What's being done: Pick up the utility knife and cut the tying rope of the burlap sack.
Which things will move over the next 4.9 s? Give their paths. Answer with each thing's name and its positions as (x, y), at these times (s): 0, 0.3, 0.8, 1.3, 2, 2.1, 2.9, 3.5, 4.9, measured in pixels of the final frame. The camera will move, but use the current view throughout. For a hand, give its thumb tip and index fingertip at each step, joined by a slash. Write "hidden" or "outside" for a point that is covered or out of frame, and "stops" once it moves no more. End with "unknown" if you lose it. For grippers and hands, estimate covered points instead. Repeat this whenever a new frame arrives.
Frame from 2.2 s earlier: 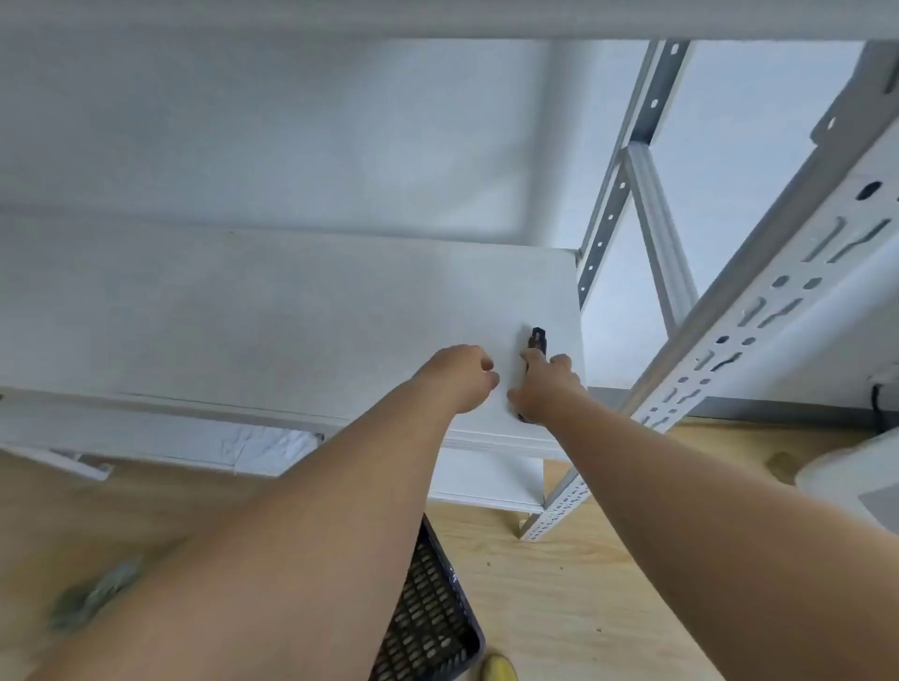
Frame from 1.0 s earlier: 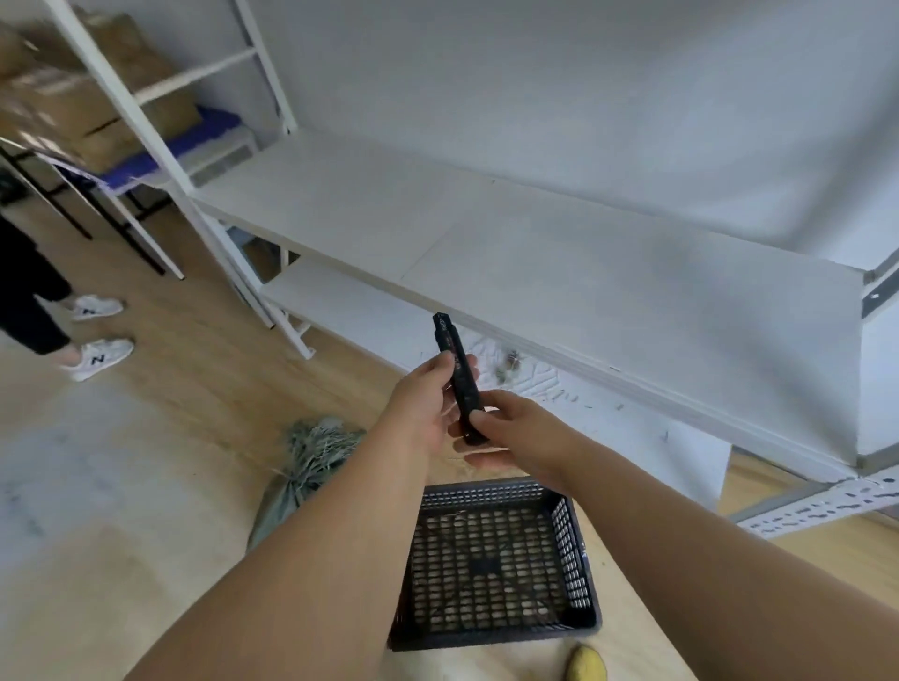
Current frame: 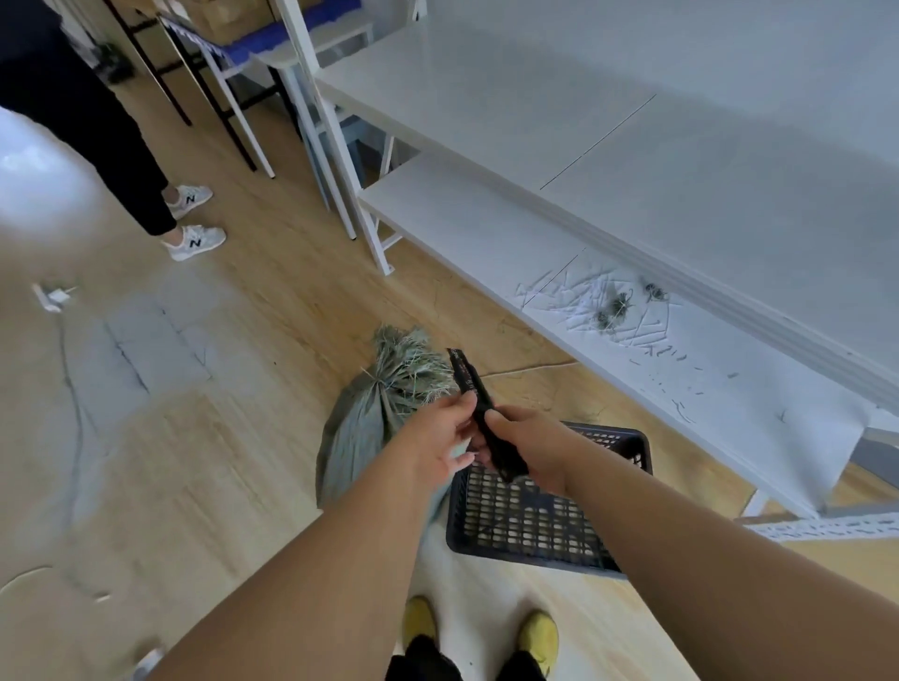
black utility knife: (486, 416) (470, 436) (407, 401) (412, 400) (395, 372) (391, 376) (458, 425) (488, 449) (492, 442)
green woven sack: (377, 428) (377, 428) (377, 428) (377, 428) (374, 464) (369, 469) (386, 480) (423, 488) (429, 490)
thin white tie: hidden hidden (377, 380) (377, 380) (377, 380) (377, 380) (377, 380) (467, 424) (475, 444)
left hand: (479, 399)/(487, 399) (464, 423)/(472, 426) (355, 392)/(360, 389) (367, 382)/(359, 372) (383, 397)/(386, 387) (383, 404)/(385, 389) (442, 443)/(435, 412) (465, 462)/(467, 419) (472, 459)/(473, 451)
right hand: (483, 414)/(470, 428) (468, 428)/(463, 452) (394, 401)/(400, 409) (403, 405)/(408, 402) (387, 380)/(393, 373) (382, 384)/(388, 378) (437, 428)/(450, 427) (462, 443)/(472, 441) (475, 456)/(483, 444)

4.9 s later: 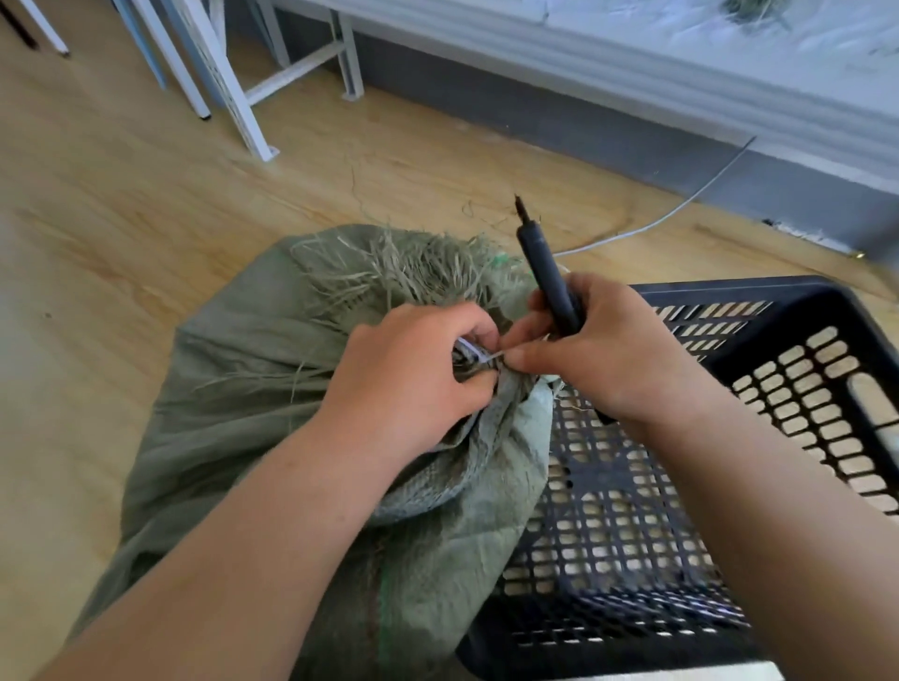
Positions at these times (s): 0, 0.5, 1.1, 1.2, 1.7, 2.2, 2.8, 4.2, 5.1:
black utility knife: (559, 302) (561, 293) (511, 341) (504, 351) (499, 361) (491, 362) (484, 359) (470, 354) (462, 347)
green woven sack: (358, 484) (385, 485) (348, 464) (354, 474) (360, 490) (356, 489) (353, 482) (349, 480) (343, 488)
thin white tie: (482, 357) (472, 330) (430, 301) (431, 303) (432, 309) (425, 309) (413, 307) (404, 305) (398, 298)
left hand: (505, 365)/(503, 338) (495, 334)/(495, 333) (448, 296)/(448, 293) (452, 298)/(453, 296) (454, 303)/(453, 304) (445, 304)/(444, 306) (437, 301)/(435, 299) (428, 300)/(427, 299) (421, 292)/(421, 292)
right hand: (507, 360)/(530, 313) (500, 332)/(534, 293) (492, 343)/(491, 299) (492, 358)/(488, 305) (497, 374)/(500, 309) (487, 371)/(490, 309) (479, 369)/(481, 309) (466, 365)/(467, 296) (460, 361)/(461, 290)

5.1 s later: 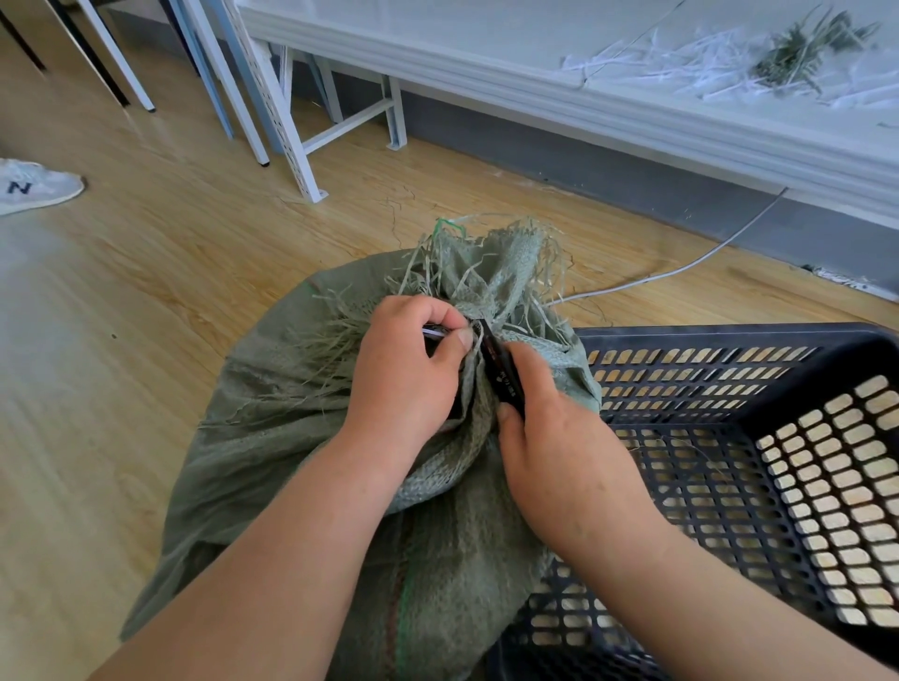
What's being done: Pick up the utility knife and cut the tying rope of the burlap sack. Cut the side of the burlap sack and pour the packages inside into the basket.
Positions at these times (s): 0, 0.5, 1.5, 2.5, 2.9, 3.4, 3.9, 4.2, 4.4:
black utility knife: (504, 379) (505, 381) (496, 379) (498, 368) (554, 344) (504, 298) (586, 232) (800, 121) outside
green woven sack: (393, 506) (396, 506) (389, 511) (392, 508) (392, 503) (395, 508) (422, 472) (493, 411) (493, 411)
thin white tie: (438, 331) (442, 335) (433, 330) (434, 327) (445, 329) (452, 321) (523, 256) (648, 148) (771, 52)
left hand: (467, 326)/(467, 326) (467, 329)/(468, 327) (460, 322)/(461, 321) (463, 319)/(465, 319) (477, 330)/(479, 320) (481, 335)/(445, 238) (528, 278)/(525, 242) (640, 148)/(645, 144) (753, 15)/(776, 2)
right hand: (503, 393)/(505, 326) (502, 394)/(507, 327) (498, 393)/(503, 323) (497, 380)/(503, 311) (504, 350)/(527, 344) (470, 315)/(479, 313) (536, 238)/(543, 254) (729, 116)/(717, 133) (826, 89)/(821, 113)

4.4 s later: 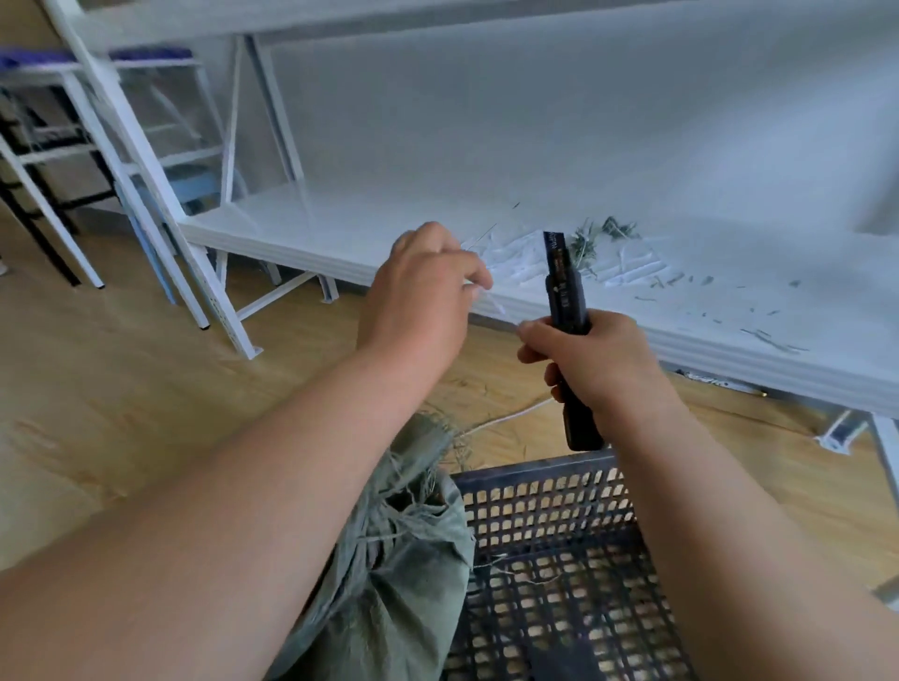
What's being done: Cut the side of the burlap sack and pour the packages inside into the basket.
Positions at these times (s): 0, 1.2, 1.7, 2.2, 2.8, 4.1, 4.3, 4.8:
black utility knife: (572, 330) (446, 440) (515, 460) (498, 425) (463, 453) (408, 469) (457, 537) (502, 591)
green woven sack: (386, 569) (386, 569) (386, 569) (317, 636) (305, 656) outside (260, 651) (335, 630)
left hand: (473, 284)/(486, 275) (330, 408)/(301, 371) (480, 451)/(426, 392) (449, 437)/(425, 410) (416, 475)/(397, 458) (348, 415)/(359, 400) (252, 415)/(292, 373) (318, 443)/(352, 434)
right hand: (526, 324)/(527, 339) (417, 421)/(409, 425) (493, 451)/(485, 438) (483, 413)/(470, 391) (435, 457)/(420, 425) (367, 456)/(367, 443) (438, 501)/(443, 501) (474, 570)/(490, 583)

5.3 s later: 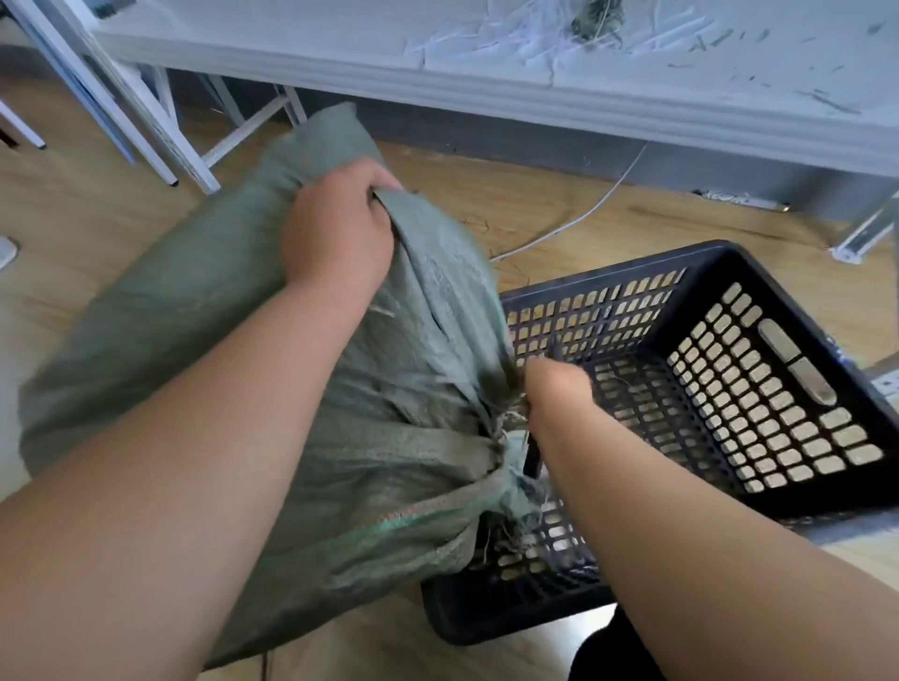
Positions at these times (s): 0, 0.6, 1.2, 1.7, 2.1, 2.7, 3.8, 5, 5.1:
black utility knife: (535, 414) (525, 207) (487, 249) (488, 156) (473, 217) (455, 204) outside hidden hidden
green woven sack: (323, 407) (330, 403) (332, 399) (316, 379) (323, 356) (337, 338) (275, 190) hidden hidden
left hand: (356, 191)/(394, 179) (376, 198)/(397, 184) (267, 172)/(324, 138) (341, 131)/(352, 125) (277, 87)/(274, 68) (264, 161)/(234, 156) (98, 21)/(86, 6) unknown
right hand: (525, 368)/(524, 364) (479, 200)/(520, 221) (447, 263)/(460, 254) (407, 160)/(424, 136) (429, 223)/(435, 215) (430, 231)/(416, 213) outside unknown

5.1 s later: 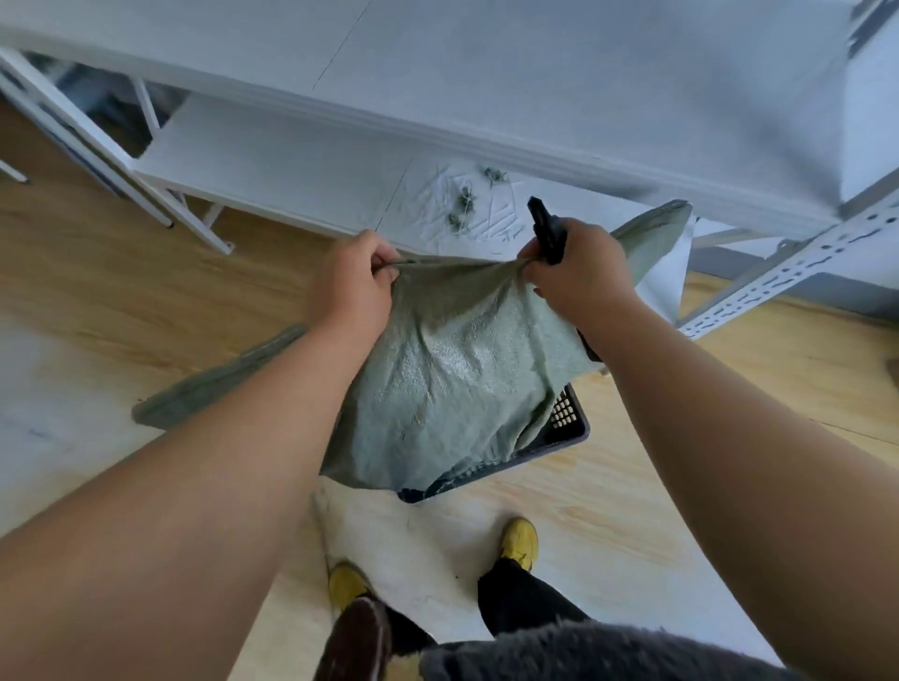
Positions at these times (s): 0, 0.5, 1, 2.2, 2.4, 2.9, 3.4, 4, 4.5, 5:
black utility knife: (555, 250) (633, 288) (595, 288) (632, 265) (646, 219) (634, 200) (508, 289) (568, 249) (571, 264) (539, 266)
green woven sack: (449, 365) (497, 340) (491, 361) (497, 362) (516, 349) (521, 351) (479, 405) (490, 369) stops
left hand: (389, 266)/(396, 260) (438, 267)/(451, 259) (436, 286)/(451, 279) (385, 274)/(395, 267) (415, 266)/(413, 262) (417, 247)/(417, 245) (475, 303)/(468, 268) (443, 292)/(439, 300) (455, 260)/(458, 259) (473, 385)/(440, 313)
right hand: (536, 266)/(521, 257) (579, 295)/(568, 277) (598, 293)/(598, 291) (666, 280)/(640, 265) (649, 228)/(646, 228) (612, 206)/(604, 211) (481, 315)/(486, 297) (539, 228)/(544, 220) (516, 261)/(532, 252) (493, 265)/(524, 274)

